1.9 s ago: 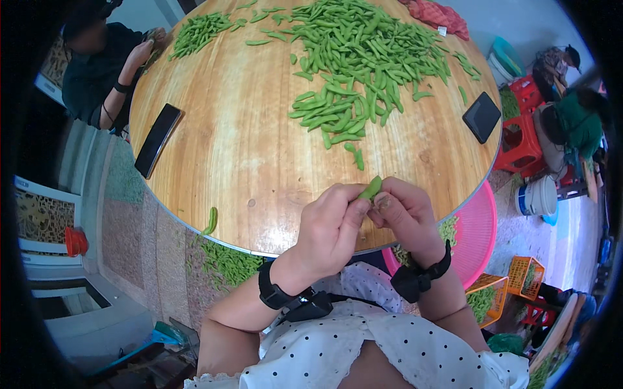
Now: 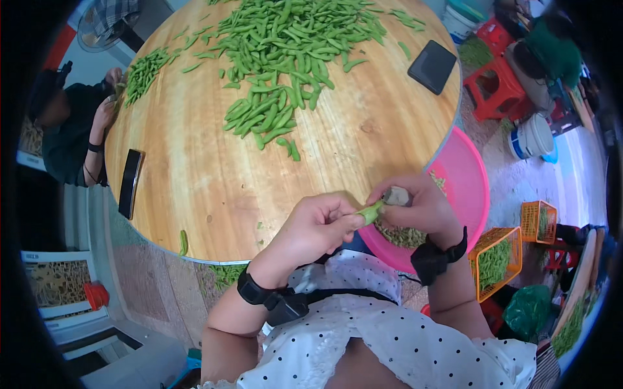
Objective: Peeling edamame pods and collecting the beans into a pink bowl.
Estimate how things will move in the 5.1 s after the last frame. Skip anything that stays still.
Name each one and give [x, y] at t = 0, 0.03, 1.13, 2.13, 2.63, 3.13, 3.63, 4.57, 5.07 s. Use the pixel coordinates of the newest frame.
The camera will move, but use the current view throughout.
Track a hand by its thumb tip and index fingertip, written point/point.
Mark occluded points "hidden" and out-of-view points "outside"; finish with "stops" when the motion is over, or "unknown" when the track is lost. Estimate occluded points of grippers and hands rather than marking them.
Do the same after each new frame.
green edamame pod: [369, 212] [371, 211] [403, 204] hidden hidden hidden hidden hidden hidden
green edamame pod: hidden hidden hidden hidden hidden [295, 160] [295, 178] [328, 183] [385, 212]
left hand: [360, 218]/[356, 225] [362, 218]/[358, 226] [397, 214]/[397, 217] [229, 264]/[230, 252] [265, 116]/[260, 110] [289, 175]/[291, 163] [291, 198]/[288, 187] [317, 192]/[320, 196] [381, 220]/[384, 213]
right hand: [383, 213]/[376, 204] [385, 213]/[378, 204] [421, 221]/[426, 207] [448, 220]/[449, 217] [407, 181]/[409, 173] [311, 158]/[303, 176] [306, 167]/[308, 190] [336, 192]/[338, 175] [397, 216]/[393, 199]

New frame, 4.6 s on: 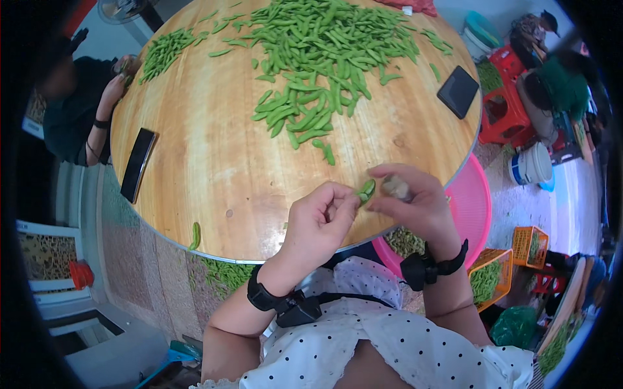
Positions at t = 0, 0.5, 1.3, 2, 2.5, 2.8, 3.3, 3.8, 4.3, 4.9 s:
green edamame pod: [365, 192] [410, 223] [411, 239] [409, 214] [289, 240] hidden hidden hidden hidden hidden
left hand: [352, 199]/[354, 203] [406, 231]/[408, 224] [412, 241]/[413, 238] [402, 229]/[406, 228] [272, 244]/[282, 232] [210, 244]/[206, 225] [292, 99]/[284, 97] [279, 101]/[276, 100] [335, 199]/[330, 183] [336, 209]/[332, 200]
right hand: [374, 200]/[375, 185] [421, 228]/[418, 213] [420, 234]/[421, 229] [413, 237]/[416, 226] [452, 228]/[456, 224] [461, 232]/[462, 230] [454, 209]/[455, 208] [410, 188]/[412, 181] [341, 184]/[343, 188] [356, 186]/[351, 205]

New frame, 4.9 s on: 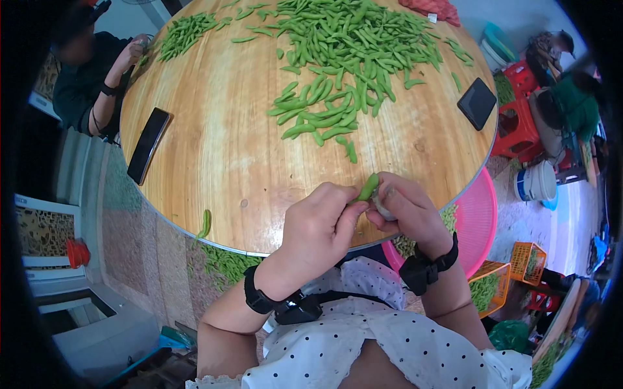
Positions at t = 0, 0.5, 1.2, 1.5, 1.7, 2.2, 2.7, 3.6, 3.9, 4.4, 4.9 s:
green edamame pod: [368, 188] [366, 187] [370, 183] [367, 188] [380, 193] [413, 207] [433, 207] [425, 228] [431, 229] [447, 236] [456, 230]
left hand: [359, 206]/[356, 197] [355, 202]/[356, 192] [357, 191]/[354, 193] [351, 183]/[356, 196] [363, 194]/[364, 201] [405, 207]/[406, 212] [428, 208]/[429, 214] [422, 241]/[420, 236] [426, 232]/[424, 230] [437, 232]/[440, 234] [444, 235]/[445, 233]
right hand: [382, 185]/[373, 204] [374, 189]/[370, 204] [376, 191]/[366, 200] [376, 208]/[374, 197] [385, 202]/[386, 187] [425, 209]/[421, 198] [436, 216]/[438, 205] [432, 229]/[435, 229] [437, 223]/[437, 227] [446, 243]/[449, 231] [457, 236]/[457, 227]

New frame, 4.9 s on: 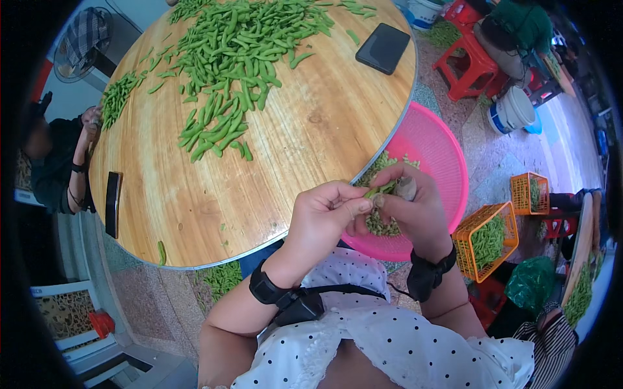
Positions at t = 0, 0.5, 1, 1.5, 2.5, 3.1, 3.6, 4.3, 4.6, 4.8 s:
green edamame pod: [378, 192] [386, 199] [318, 240] [243, 279] hidden hidden hidden hidden hidden hidden
green edamame pod: hidden hidden hidden hidden [240, 182] [249, 184] [252, 181] [272, 175] [300, 176] [330, 179]
left hand: [365, 201]/[368, 199] [377, 198]/[376, 202] [385, 201]/[385, 193] [233, 274]/[235, 270] [243, 195]/[244, 183] [251, 200]/[246, 192] [253, 196]/[247, 192] [262, 190]/[267, 190] [292, 191]/[296, 191] [324, 191]/[329, 191]
right hand: [378, 198]/[378, 188] [384, 207]/[387, 193] [402, 196]/[394, 186] [414, 192]/[415, 191] [247, 174]/[247, 188] [254, 180]/[261, 197] [256, 182]/[260, 191] [273, 180]/[279, 176] [300, 184]/[300, 175] [335, 183]/[333, 172]

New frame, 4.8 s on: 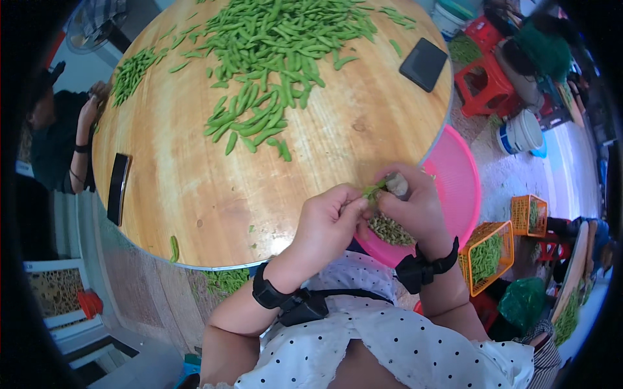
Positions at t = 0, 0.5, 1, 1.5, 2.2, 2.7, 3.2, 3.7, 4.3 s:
green edamame pod: [373, 191] [419, 207] [423, 221] [428, 217] [397, 223] [374, 220] [368, 220] [366, 222] hidden
left hand: [365, 202]/[368, 202] [409, 214]/[408, 217] [420, 216]/[417, 227] [417, 221]/[414, 222] [400, 230]/[403, 217] [384, 224]/[386, 215] [376, 224]/[380, 214] [375, 227]/[376, 217] [388, 229]/[391, 231]
right hand: [379, 196]/[377, 185] [441, 217]/[443, 203] [425, 228]/[430, 216] [446, 221]/[447, 217] [425, 215]/[411, 230] [401, 209]/[386, 226] [404, 209]/[383, 227] [391, 218]/[382, 231] [388, 238]/[397, 228]

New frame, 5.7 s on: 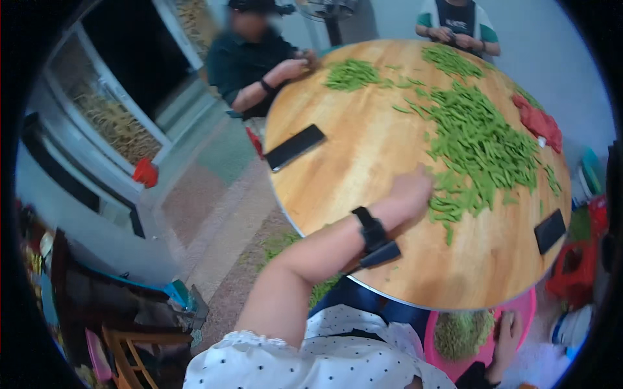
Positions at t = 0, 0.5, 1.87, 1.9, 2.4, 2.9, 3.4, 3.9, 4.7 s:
green edamame pod: hidden [440, 255] [445, 257] [447, 257] [456, 274] [485, 314] hidden hidden hidden
left hand: [418, 189]/[420, 185] [434, 261]/[436, 259] [441, 256]/[440, 259] [442, 256]/[440, 260] [451, 272]/[450, 277] [482, 312]/[480, 312] [488, 330]/[484, 329] [379, 257]/[380, 249] [439, 237]/[441, 240]
right hand: [507, 315]/[504, 313] [452, 264]/[438, 272] [445, 271]/[443, 270] [445, 271]/[444, 271] [464, 277]/[472, 268] [494, 322]/[500, 318] [481, 335]/[487, 331] [499, 332]/[499, 335] [466, 256]/[453, 263]

